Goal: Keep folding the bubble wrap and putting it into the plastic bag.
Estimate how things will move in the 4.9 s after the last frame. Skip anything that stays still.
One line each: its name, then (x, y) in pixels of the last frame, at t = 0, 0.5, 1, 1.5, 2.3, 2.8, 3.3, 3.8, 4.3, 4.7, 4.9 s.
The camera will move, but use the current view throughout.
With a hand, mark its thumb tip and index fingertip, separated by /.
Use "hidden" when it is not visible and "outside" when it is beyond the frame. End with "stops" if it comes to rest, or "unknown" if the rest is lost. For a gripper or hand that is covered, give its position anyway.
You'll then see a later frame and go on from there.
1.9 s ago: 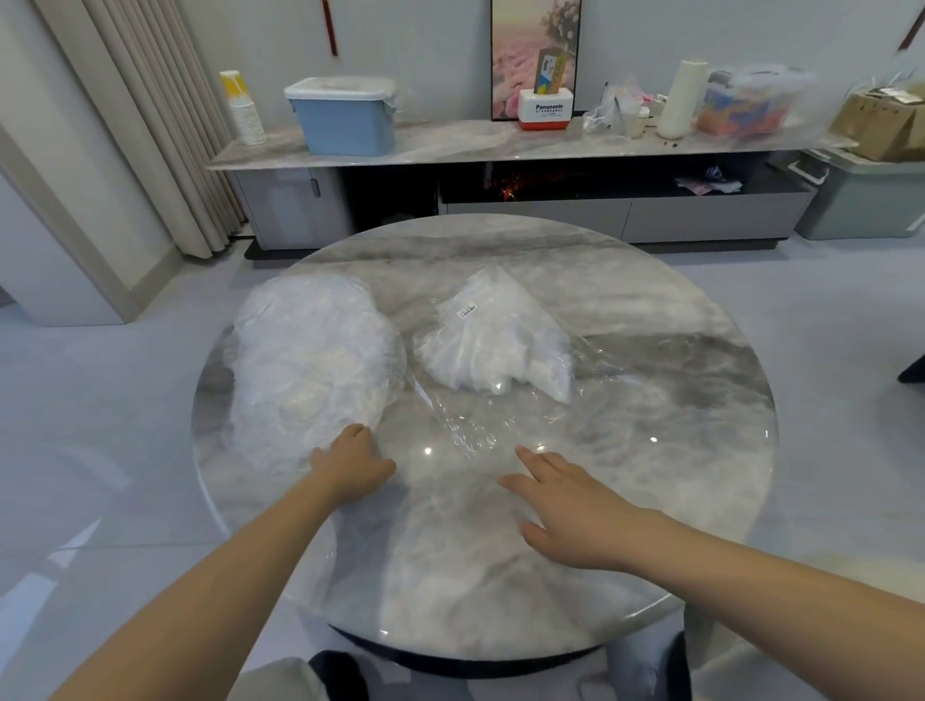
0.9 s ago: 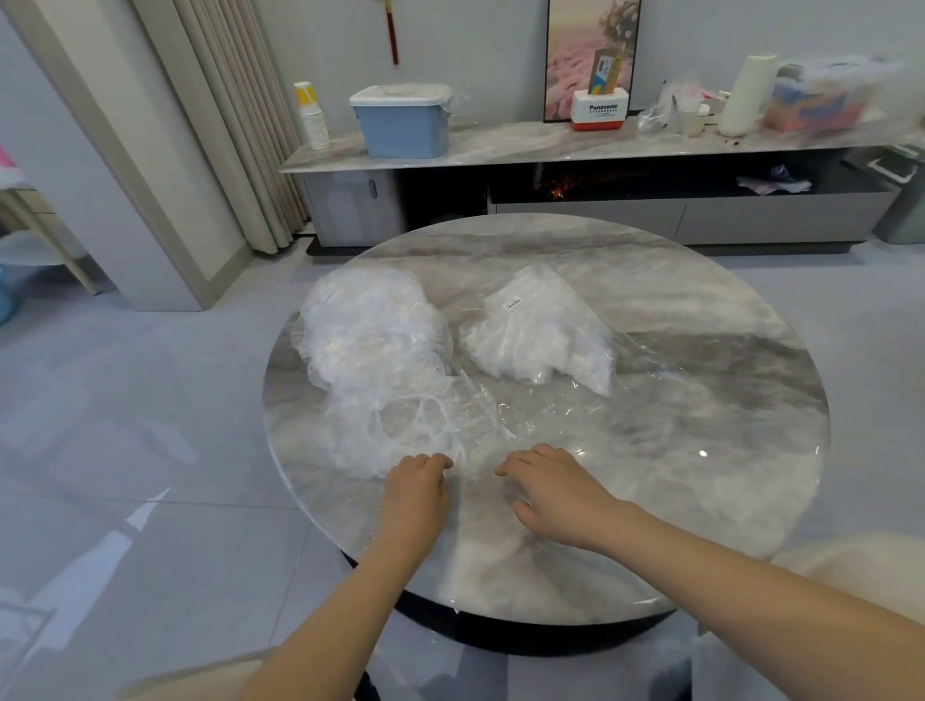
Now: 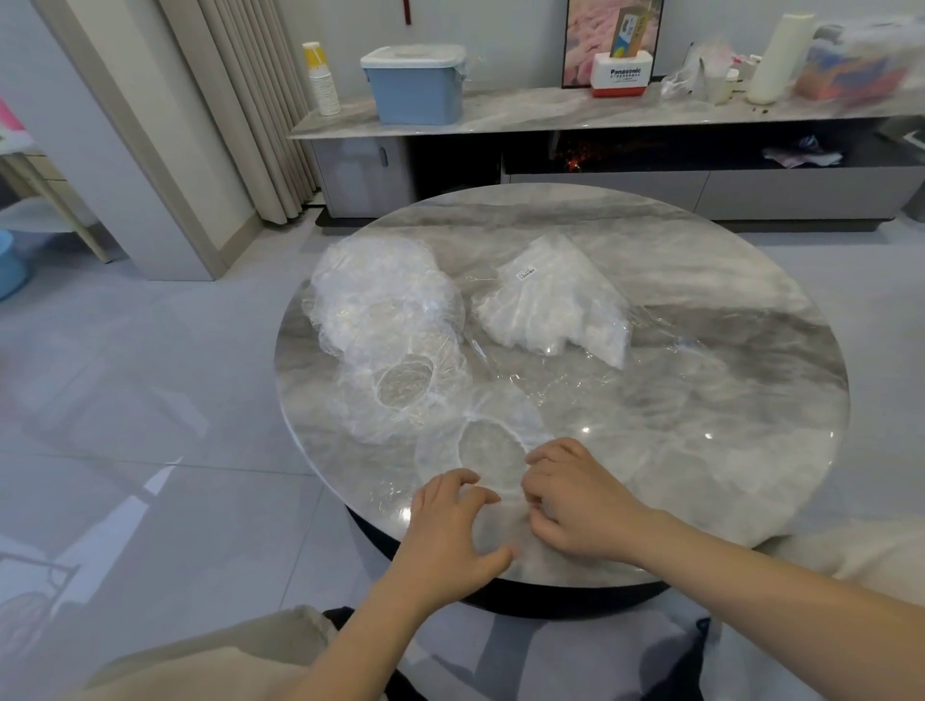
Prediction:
clear plastic wrap cover: (484, 445) (507, 484) (509, 498) (513, 488) (515, 494) (514, 498) (506, 474) (511, 498) (522, 494) (521, 503) (524, 505)
left hand: (514, 535)/(502, 492) (471, 479)/(453, 499) (467, 490)/(452, 490) (475, 485)/(470, 458) (515, 517)/(537, 480) (509, 566)/(536, 499) (509, 482)/(501, 515) (488, 465)/(471, 503) (508, 504)/(511, 477) (517, 506)/(508, 474) (518, 508)/(509, 474)
right hand: (532, 511)/(542, 519) (550, 501)/(574, 499) (553, 474)/(571, 475) (562, 480)/(554, 462) (564, 507)/(521, 487) (549, 527)/(541, 524) (526, 522)/(553, 515) (531, 488)/(556, 508) (538, 492)/(544, 475) (542, 510)/(534, 491) (546, 514)/(538, 490)

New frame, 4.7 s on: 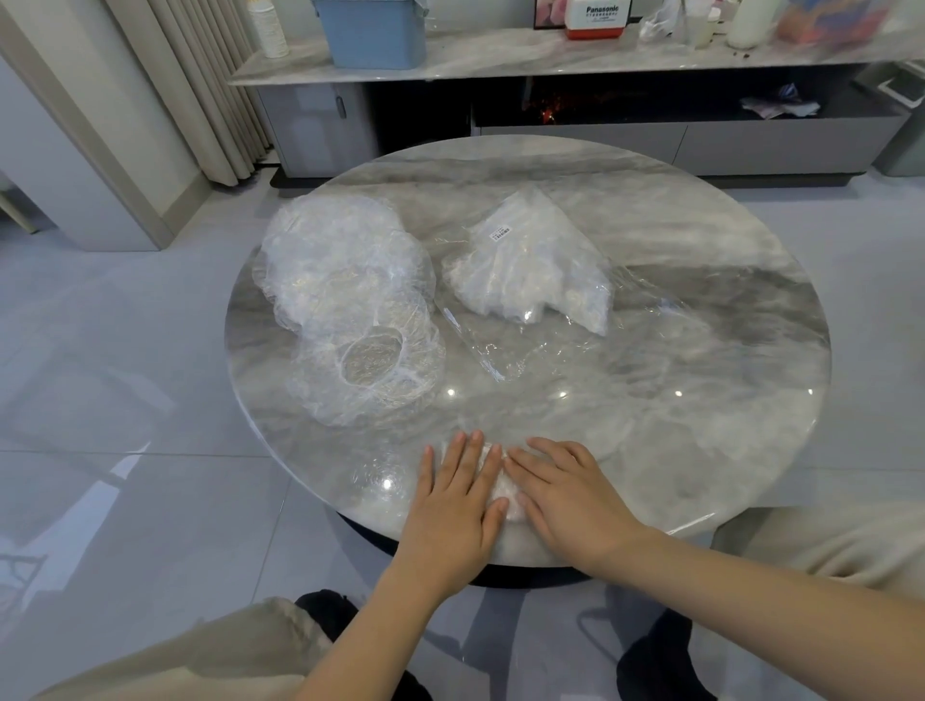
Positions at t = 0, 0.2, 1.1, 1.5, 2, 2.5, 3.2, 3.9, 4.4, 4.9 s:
clear plastic wrap cover: (502, 486) (505, 487) (495, 484) (501, 477) (511, 475) (499, 422) (577, 362) (526, 325) (491, 305) (464, 289)
clear plastic bag with label: (532, 276) (532, 276) (532, 276) (532, 276) (532, 276) (532, 276) (537, 268) (526, 265) (522, 255) (529, 270)
left hand: (497, 486)/(486, 451) (498, 488)/(487, 451) (495, 501)/(492, 494) (481, 462)/(473, 481) (474, 462)/(464, 469) (499, 416)/(486, 420) (535, 358)/(502, 320) (508, 328)/(502, 301) (505, 321)/(494, 297) (496, 318)/(482, 291)
right hand: (524, 489)/(514, 468) (527, 492)/(518, 466) (516, 480)/(513, 481) (512, 464)/(523, 449) (552, 456)/(537, 440) (502, 428)/(496, 403) (589, 354)/(591, 343) (522, 330)/(524, 292) unknown

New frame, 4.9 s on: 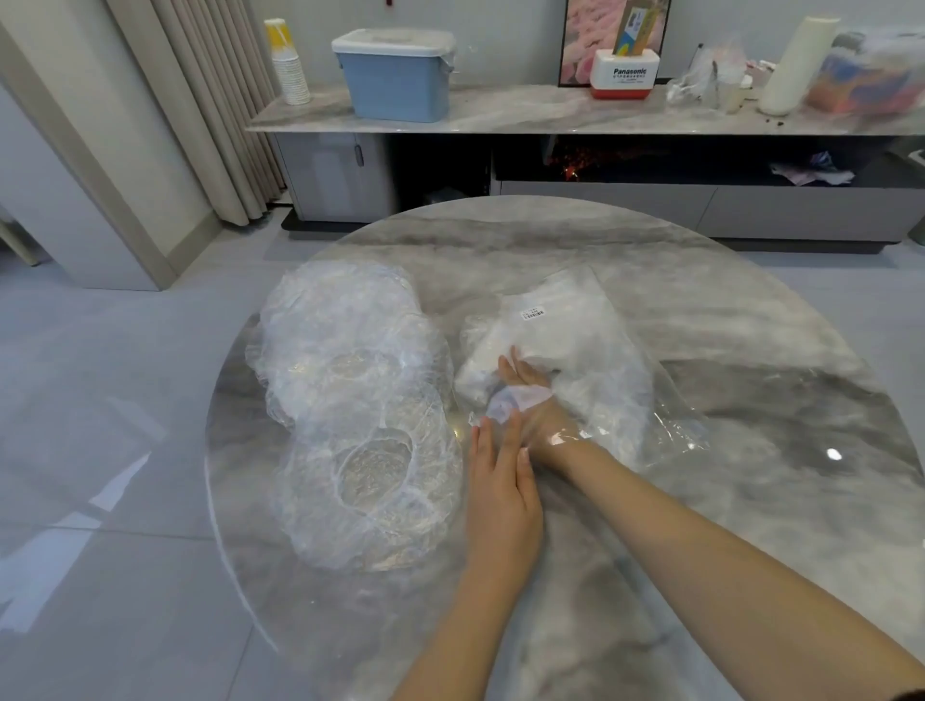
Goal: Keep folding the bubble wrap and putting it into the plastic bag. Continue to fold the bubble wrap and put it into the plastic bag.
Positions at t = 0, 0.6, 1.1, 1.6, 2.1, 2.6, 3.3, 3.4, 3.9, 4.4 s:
clear plastic wrap cover: (370, 478) (370, 478) (370, 479) (404, 500) (429, 556) (426, 562) (525, 591) (522, 588) (558, 652) (559, 622)
left hand: (530, 444)/(512, 403) (538, 488)/(522, 439) (467, 547)/(460, 507) (439, 562)/(450, 560) (481, 626)/(487, 639) (488, 645)/(482, 629) (522, 680)/(523, 677) (531, 691)/outside (513, 654)/outside (495, 613)/(469, 634)
right hand: (506, 432)/(508, 413) (586, 500)/(556, 456) (581, 585)/(534, 525) (553, 619)/(512, 550) (537, 676)/(504, 594) (532, 630)/(488, 561) (609, 681)/(628, 688) outside outside (617, 597)/(620, 611)

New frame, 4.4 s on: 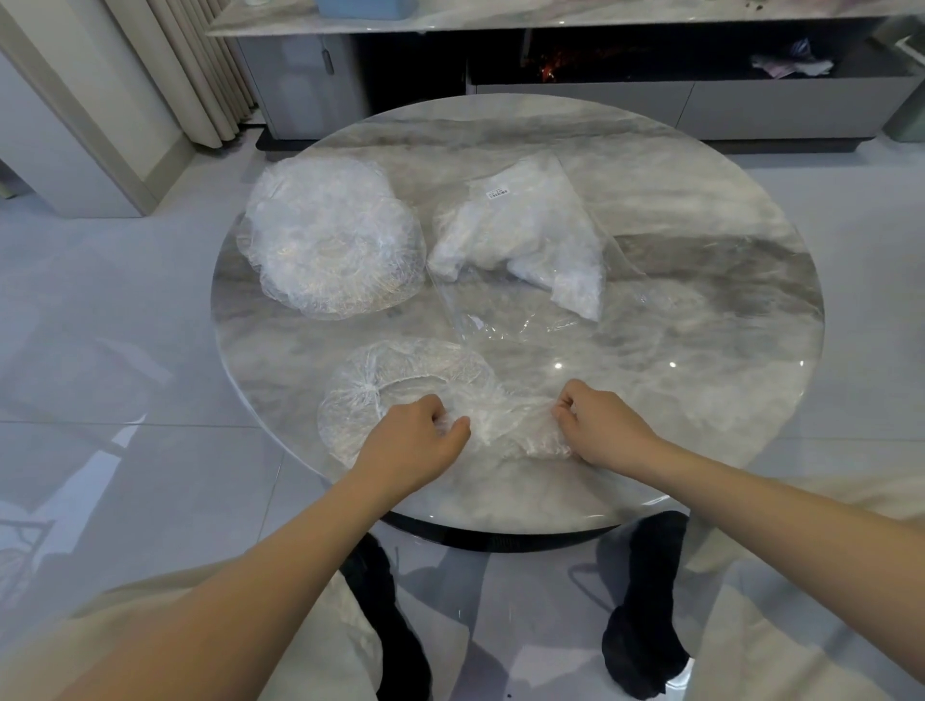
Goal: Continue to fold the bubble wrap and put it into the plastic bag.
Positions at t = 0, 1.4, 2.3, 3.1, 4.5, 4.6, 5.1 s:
clear plastic wrap cover: (513, 426) (510, 425) (514, 445) (514, 450) (512, 427) (516, 424) (511, 400)
left hand: (459, 412)/(440, 429) (508, 467)/(517, 406) (471, 431)/(449, 469) (507, 460)/(511, 406) (482, 418)/(474, 410) (483, 419)/(476, 418) (492, 387)/(495, 379)
right hand: (557, 402)/(560, 414) (525, 456)/(546, 465) (522, 435)/(550, 453) (528, 448)/(527, 456) (538, 413)/(547, 402) (550, 415)/(551, 403) (516, 402)/(508, 379)

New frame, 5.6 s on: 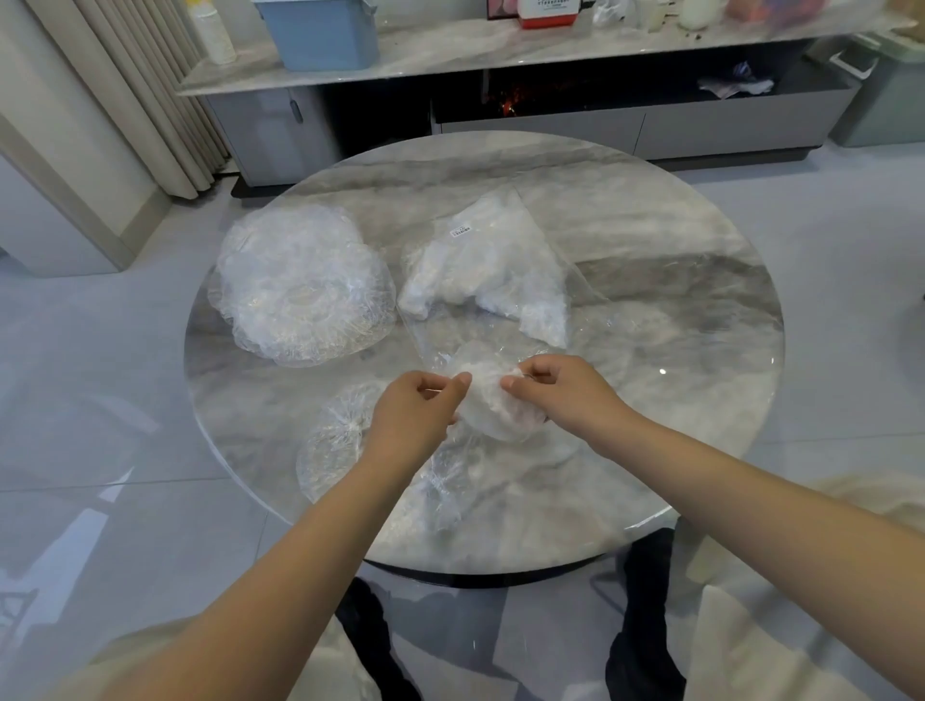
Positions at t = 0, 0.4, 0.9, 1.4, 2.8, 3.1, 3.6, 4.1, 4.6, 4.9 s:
clear plastic wrap cover: (491, 393) (488, 400) (494, 402) (523, 367) (513, 292) stops
clear plastic wrap cover: (379, 454) (379, 454) (379, 454) (379, 454) (379, 454) (379, 454) (379, 454) (385, 459) (398, 452) (423, 452)
clear plastic bag with label: (490, 280) (490, 280) (490, 280) (488, 279) (476, 271) (476, 271) (481, 261) (482, 276) stops
left hand: (466, 370)/(455, 383) (471, 379)/(472, 383) (469, 371)/(464, 376) (471, 351)/(442, 337) (450, 357)/(451, 363) (453, 352)/(451, 358) (455, 331)/(448, 328) (451, 424)/(444, 409) (449, 496)/(449, 488) (479, 501)/(478, 495)
right hand: (498, 380)/(509, 397) (489, 397)/(495, 395) (487, 386)/(497, 388) (527, 353)/(531, 344) (504, 294)/(526, 262) (499, 298)/(528, 258) (518, 334)/(532, 293) (519, 397)/(505, 345) (497, 497)/(469, 440) (501, 493)/(484, 474)

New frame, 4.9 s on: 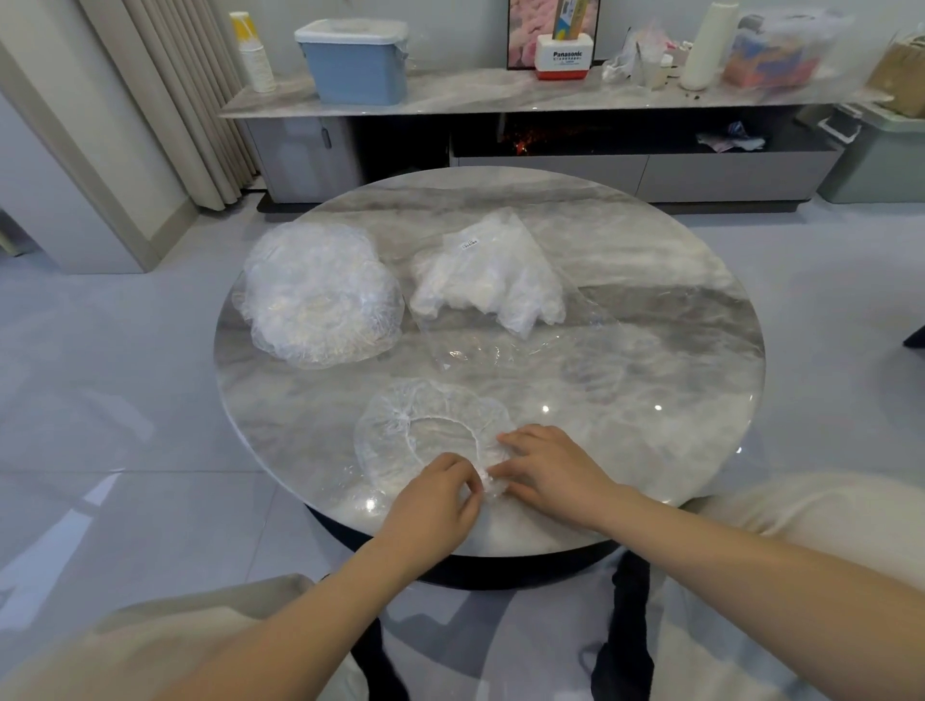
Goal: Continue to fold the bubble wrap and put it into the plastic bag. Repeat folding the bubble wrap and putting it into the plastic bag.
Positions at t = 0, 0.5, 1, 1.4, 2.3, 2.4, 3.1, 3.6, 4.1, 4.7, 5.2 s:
clear plastic wrap cover: (434, 441) (467, 454) (464, 457) (478, 458) (456, 457) (456, 457) (475, 456) (480, 459) (484, 456) (479, 452) (482, 460)
left hand: (482, 487)/(481, 483) (446, 469)/(443, 478) (416, 443)/(409, 476) (422, 470)/(408, 466) (505, 515)/(508, 444) (497, 500)/(508, 449) (460, 457)/(474, 480) (456, 431)/(446, 459) (471, 460)/(462, 442) (474, 480)/(480, 451) (455, 444)/(452, 464)
right hand: (501, 485)/(486, 467) (516, 455)/(533, 474) (489, 459)/(528, 470) (523, 436)/(544, 448) (513, 477)/(525, 495) (511, 480)/(523, 493) (522, 499)/(501, 479) (504, 463)/(505, 457) (508, 468)/(504, 455) (502, 478)/(496, 473) (496, 446)/(506, 445)

